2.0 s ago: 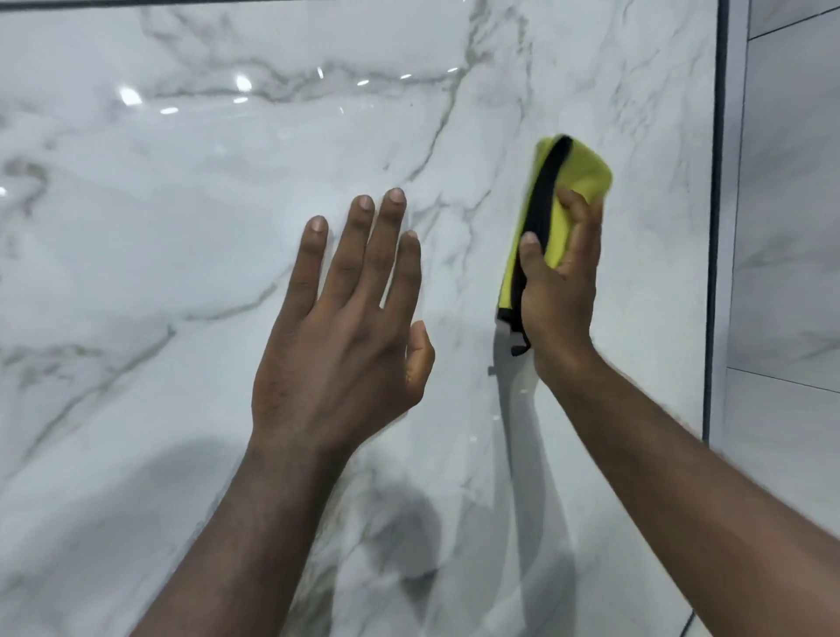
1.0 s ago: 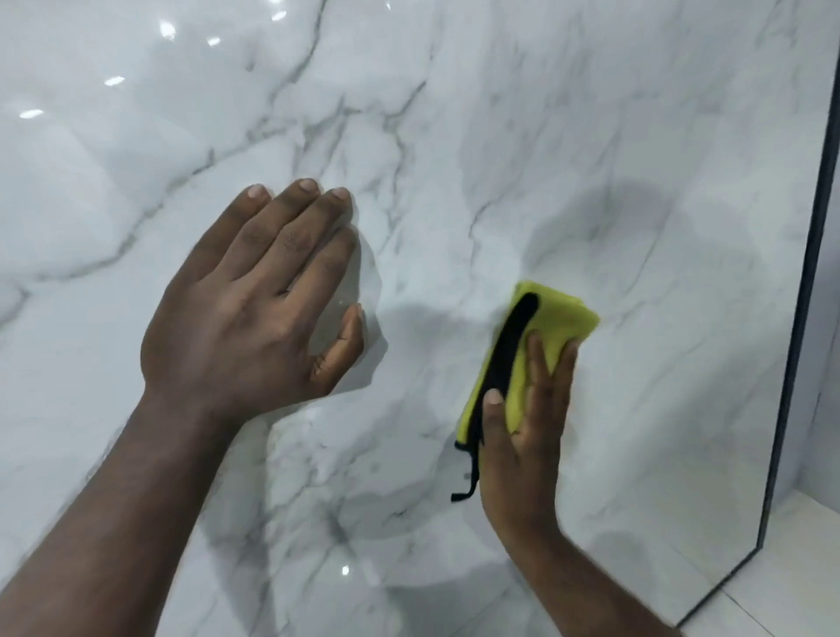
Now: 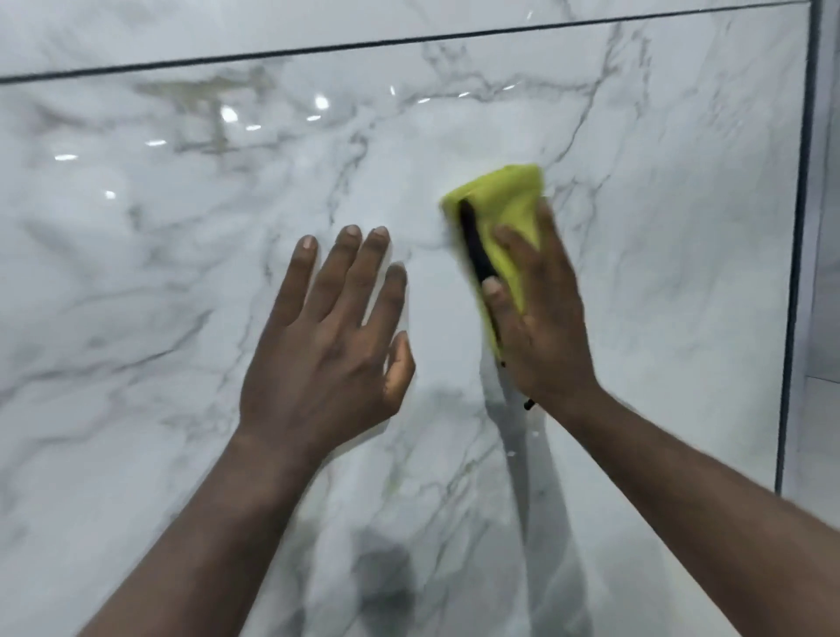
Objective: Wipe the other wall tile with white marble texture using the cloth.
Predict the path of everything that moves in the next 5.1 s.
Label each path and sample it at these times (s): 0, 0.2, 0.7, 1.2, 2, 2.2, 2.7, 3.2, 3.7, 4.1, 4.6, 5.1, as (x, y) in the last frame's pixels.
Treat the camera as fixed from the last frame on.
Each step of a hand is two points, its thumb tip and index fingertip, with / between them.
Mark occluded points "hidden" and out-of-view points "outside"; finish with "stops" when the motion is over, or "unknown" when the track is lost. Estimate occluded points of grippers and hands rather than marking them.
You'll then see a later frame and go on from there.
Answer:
yellow cloth with black trim: (499, 243) (523, 278) (561, 398) (574, 418) (533, 387) (568, 348) (393, 305) (380, 355) (439, 513) (443, 541) (434, 571) (408, 554)
left hand: (381, 321)/(372, 260) (382, 323)/(375, 260) (420, 370)/(416, 290) (422, 374)/(421, 305) (417, 369)/(425, 308) (409, 361)/(421, 306) (209, 406)/(210, 342) (150, 449)/(146, 374) (217, 502)/(219, 406) (217, 498)/(223, 410) (207, 499)/(214, 419) (208, 495)/(214, 420)
right hand: (496, 279)/(505, 230) (504, 310)/(527, 258) (530, 391)/(572, 357) (548, 438)/(590, 402) (502, 436)/(526, 379) (530, 374)/(565, 331) (408, 350)/(418, 276) (343, 392)/(380, 315) (404, 530)/(459, 474) (406, 564)/(461, 506) (401, 576)/(458, 523) (398, 579)/(415, 527)

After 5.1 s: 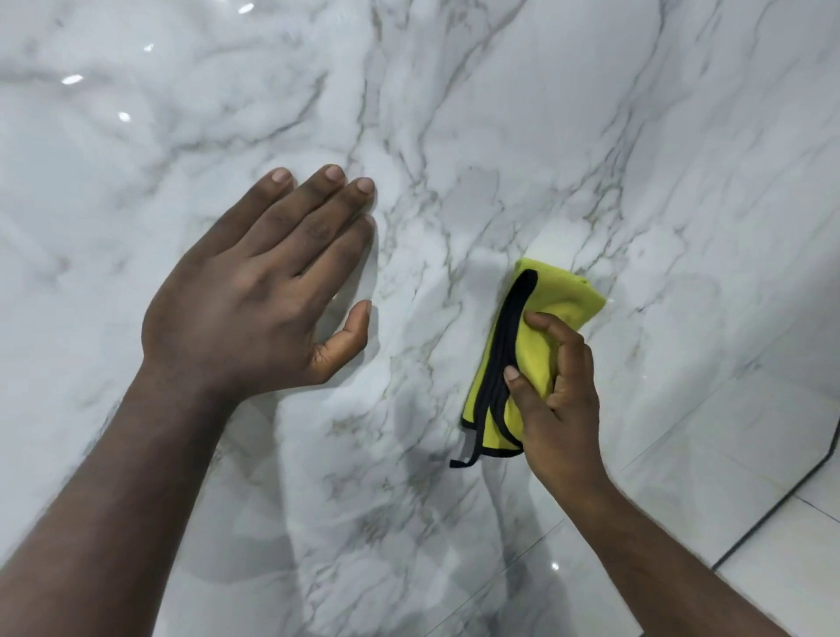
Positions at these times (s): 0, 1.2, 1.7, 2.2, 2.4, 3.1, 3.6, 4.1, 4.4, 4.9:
yellow cloth with black trim: (528, 348) (506, 318) (532, 328) (388, 215) (276, 225) (321, 318) (375, 422) (371, 424) (319, 400) (108, 326)
left hand: (353, 280)/(345, 206) (350, 276)/(342, 203) (348, 272)/(340, 207) (141, 325)/(102, 230) (44, 360)/outside (94, 421)/(7, 314) (131, 428)/(94, 339) (121, 425)/(93, 342) (99, 421)/(88, 351) outside
right hand: (517, 373)/(535, 322) (505, 363)/(500, 312) (513, 343)/(533, 291) (384, 241)/(404, 171) (266, 301)/(251, 230) (297, 355)/(318, 290) (354, 453)/(386, 396) (339, 454)/(366, 394) (285, 438)/(284, 372) (88, 379)/(86, 271)

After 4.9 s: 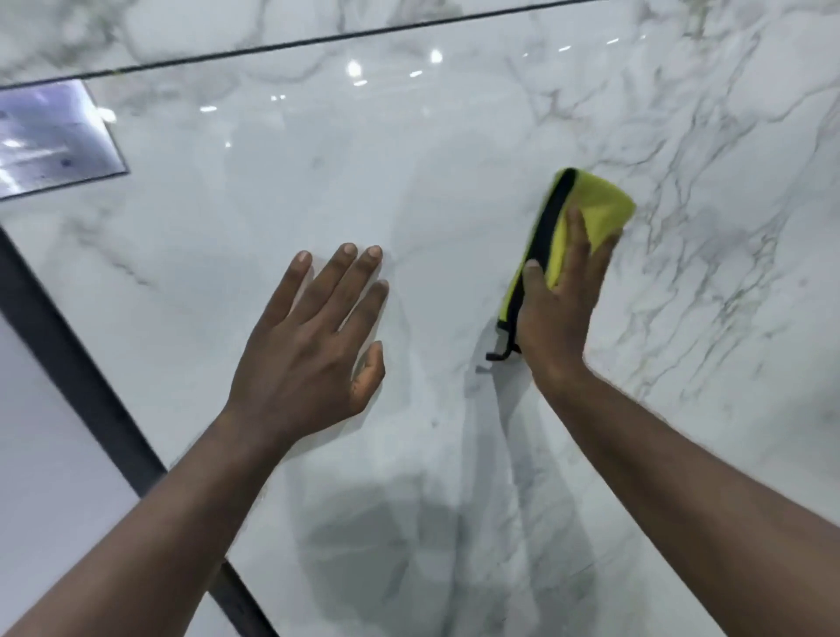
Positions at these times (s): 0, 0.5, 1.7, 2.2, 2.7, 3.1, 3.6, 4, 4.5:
yellow cloth with black trim: (564, 239) (441, 300) (546, 428) (531, 404) (489, 326) (326, 320) (431, 471) (454, 493) (384, 433)
left hand: (364, 329)/(366, 274) (319, 355)/(320, 298) (404, 377)/(407, 318) (404, 379)/(406, 319) (270, 389)/(252, 323) (207, 409)/(177, 343) (261, 497)/(260, 447) (267, 503)/(268, 452) (211, 486)/(200, 431)
right hand: (529, 269)/(561, 210) (465, 332)/(471, 272) (533, 441)/(573, 406) (509, 424)/(542, 382) (433, 339)/(466, 297) (332, 363)/(338, 308) (417, 465)/(456, 437) (443, 490)/(486, 468) (368, 454)/(404, 411)

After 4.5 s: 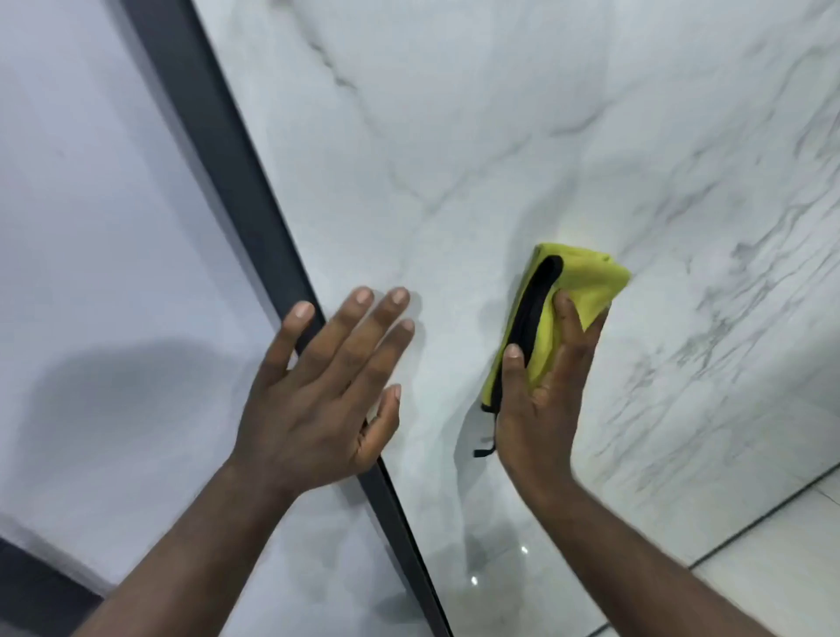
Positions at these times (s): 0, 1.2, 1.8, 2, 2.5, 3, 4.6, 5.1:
yellow cloth with black trim: (551, 315) (425, 428) (469, 432) (451, 425) (505, 404) (459, 428) (470, 571) (483, 574)
left hand: (371, 364)/(374, 298) (331, 392)/(330, 321) (351, 413)/(356, 341) stops
right hand: (528, 339)/(580, 291) (407, 450)/(456, 421) (444, 439)/(498, 420) (428, 441)/(471, 404) (477, 401)/(531, 372) (421, 451)/(468, 418) (466, 558)/(513, 552) (479, 563)/(517, 557)

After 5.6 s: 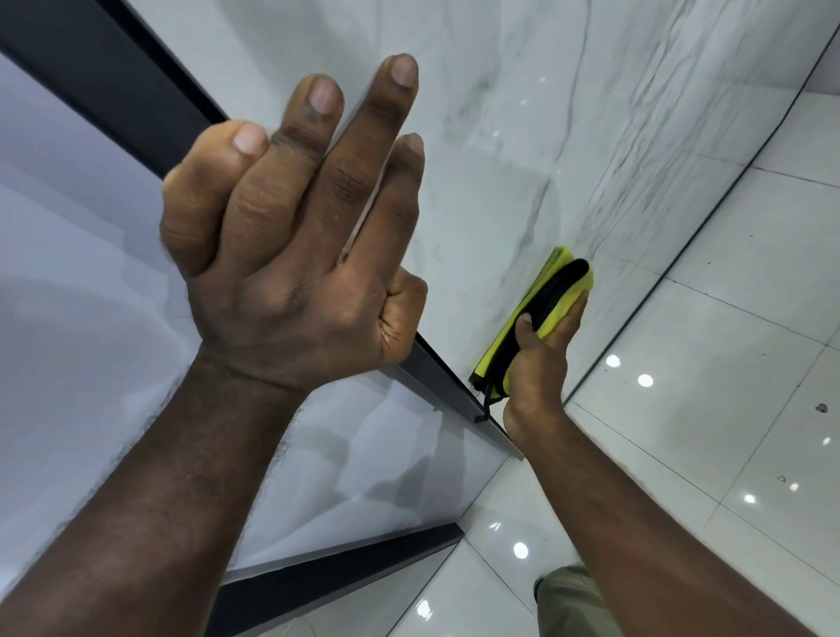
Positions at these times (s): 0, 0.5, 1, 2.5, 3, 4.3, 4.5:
yellow cloth with black trim: (533, 319) (535, 255) (568, 137) (609, 98) (590, 72) (594, 254) (614, 230)
left hand: (364, 231)/(387, 140) (374, 234)/(394, 150) (310, 50)/outside (366, 68)/outside (415, 57)/outside (495, 113)/outside (497, 117)/outside
right hand: (527, 321)/(582, 302) (539, 252)/(606, 223) (549, 124)/(651, 36) (597, 74)/(671, 31) (577, 111)/(665, 12) (607, 238)/(631, 229) (627, 202)/(653, 192)

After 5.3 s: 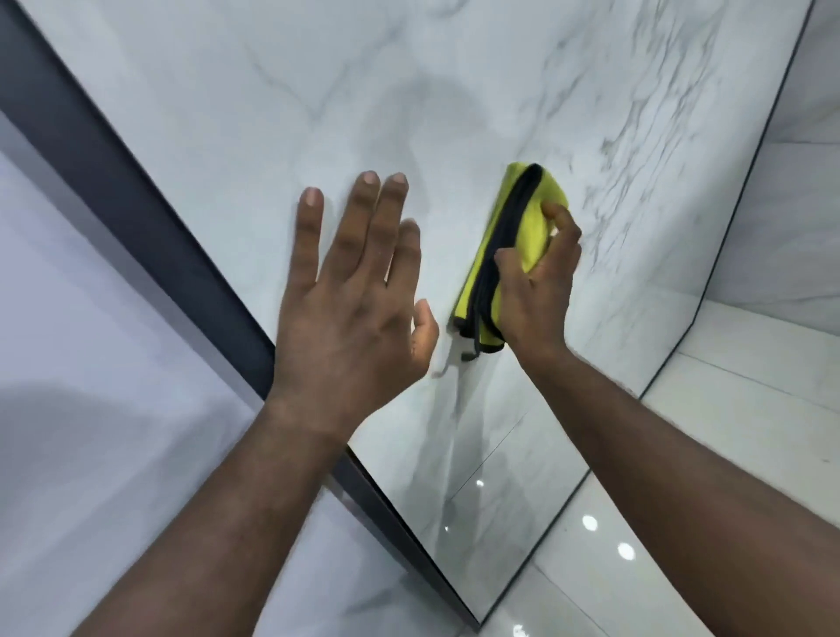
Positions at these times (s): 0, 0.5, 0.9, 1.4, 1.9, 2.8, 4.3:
yellow cloth with black trim: (509, 250) (496, 189) (538, 196) (549, 334) (549, 386) (574, 299) (597, 290)
left hand: (408, 288)/(393, 210) (404, 301)/(400, 211) (440, 265)/(434, 196) (497, 294)/(512, 239) (492, 303)/(509, 253) (497, 281)/(498, 239) (553, 243)/(573, 190)
right hand: (509, 251)/(541, 208) (490, 212)/(523, 144) (542, 212)/(581, 166) (552, 338)/(581, 315) (555, 392)/(574, 378) (578, 286)/(600, 268) (598, 295)/(622, 284)

